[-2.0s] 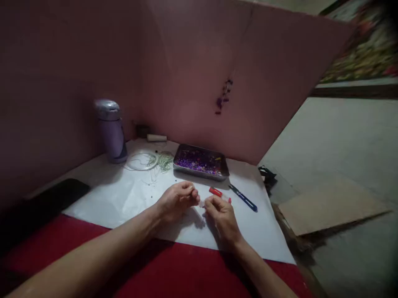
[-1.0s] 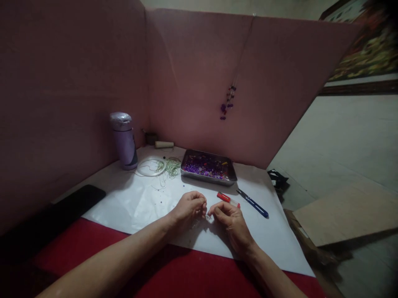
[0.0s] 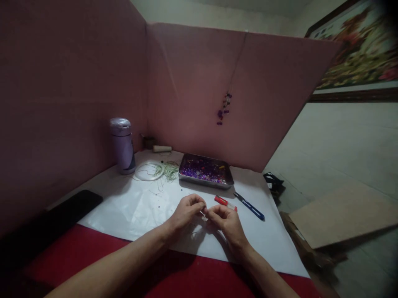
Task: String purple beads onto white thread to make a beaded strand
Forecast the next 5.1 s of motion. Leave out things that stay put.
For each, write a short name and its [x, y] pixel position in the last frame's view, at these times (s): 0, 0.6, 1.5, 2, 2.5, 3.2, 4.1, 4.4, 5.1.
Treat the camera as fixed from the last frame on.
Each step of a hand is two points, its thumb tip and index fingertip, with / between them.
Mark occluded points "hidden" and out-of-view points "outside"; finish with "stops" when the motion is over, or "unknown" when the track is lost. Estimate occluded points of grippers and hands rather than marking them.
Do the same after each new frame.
small pale bead cluster on thin thread: [204, 216] [209, 213] [210, 210] [213, 211] [210, 216] [211, 210] [209, 219] [206, 218] [206, 223]
left hand: [205, 205]/[206, 206] [207, 209]/[216, 207] [212, 211]/[214, 206] [214, 214]/[214, 208] [215, 210]/[212, 212] [207, 202]/[211, 201] [210, 208]/[204, 208] [208, 207]/[203, 209] [209, 211]/[203, 212]
right hand: [207, 209]/[208, 216] [209, 212]/[212, 215] [214, 210]/[219, 213] [215, 211]/[215, 217] [216, 215]/[213, 219] [210, 208]/[214, 216] [213, 208]/[217, 218] [214, 208]/[214, 215] [207, 214]/[211, 221]

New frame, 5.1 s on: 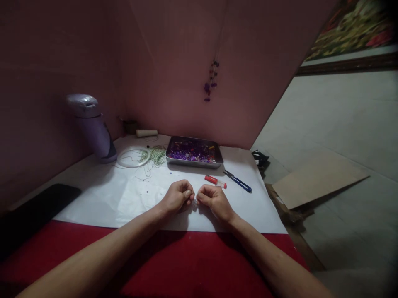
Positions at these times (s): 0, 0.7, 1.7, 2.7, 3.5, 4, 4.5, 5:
small pale bead cluster on thin thread: [195, 203] [195, 192] [197, 190] [201, 190] [197, 194] [198, 198] [198, 195] [196, 189]
left hand: [198, 191]/[192, 193] [198, 188]/[197, 190] [192, 187]/[196, 190] [204, 194]/[202, 191] [200, 189]/[200, 191] [201, 193]/[202, 194] [194, 192]/[198, 193] [190, 183]/[192, 183]
right hand: [196, 195]/[200, 201] [196, 192]/[198, 192] [200, 190]/[204, 192] [205, 192]/[203, 196] [206, 195]/[201, 196] [203, 197]/[199, 202] [204, 196]/[200, 199] [205, 191]/[204, 196]

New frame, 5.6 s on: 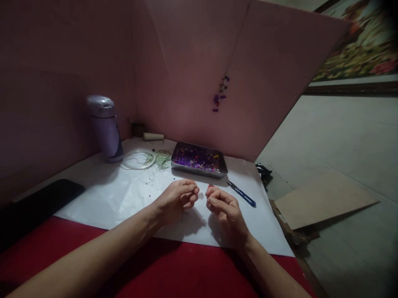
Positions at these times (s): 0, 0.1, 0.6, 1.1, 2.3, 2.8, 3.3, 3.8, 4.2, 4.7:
small pale bead cluster on thin thread: [201, 195] [201, 197] [201, 209] [204, 201] [202, 199] stops
left hand: [199, 187]/[198, 189] [200, 189]/[199, 192] [199, 199]/[195, 196] [201, 194]/[200, 191] [206, 201]/[203, 193] stops
right hand: [211, 199]/[213, 205] [212, 199]/[213, 204] [206, 199]/[208, 207] [212, 197]/[212, 205] [210, 196]/[211, 195] [211, 197]/[212, 199] [209, 202]/[209, 207] stops

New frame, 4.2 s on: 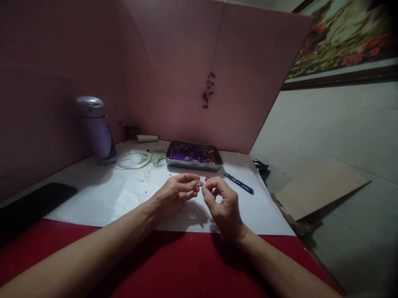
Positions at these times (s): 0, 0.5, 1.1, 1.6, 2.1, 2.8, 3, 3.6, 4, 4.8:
right hand: [205, 188]/[205, 194] [206, 189]/[206, 194] [204, 188]/[204, 194] [206, 190]/[206, 196] [206, 189]/[206, 194] [203, 188]/[206, 188] [202, 188]/[205, 186] [204, 188]/[206, 185] stops

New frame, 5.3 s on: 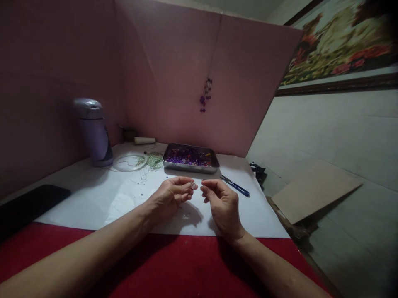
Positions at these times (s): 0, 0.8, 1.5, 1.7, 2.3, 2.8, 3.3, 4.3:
right hand: [203, 187]/[202, 185] [200, 189]/[200, 196] [199, 188]/[200, 189] [199, 187]/[198, 184] [199, 188]/[202, 189] stops

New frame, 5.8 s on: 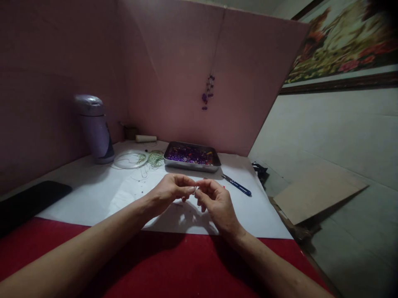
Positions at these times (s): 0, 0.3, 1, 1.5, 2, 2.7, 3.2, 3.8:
small pale bead cluster on thin thread: [196, 189] [195, 190] [201, 195] [203, 193] [201, 196] [199, 192] [198, 186] [195, 186]
left hand: [198, 189]/[197, 188] [197, 191]/[196, 188] [201, 194]/[201, 194] [203, 196]/[200, 195] [202, 200]/[202, 198] [202, 194]/[200, 195] [198, 186]/[199, 180] [195, 186]/[196, 179]
right hand: [196, 190]/[197, 187] [194, 190]/[194, 187] [209, 178]/[206, 184] [206, 180]/[207, 185] [204, 183]/[207, 189] [199, 185]/[201, 190] [202, 185]/[200, 191] [200, 189]/[201, 197]

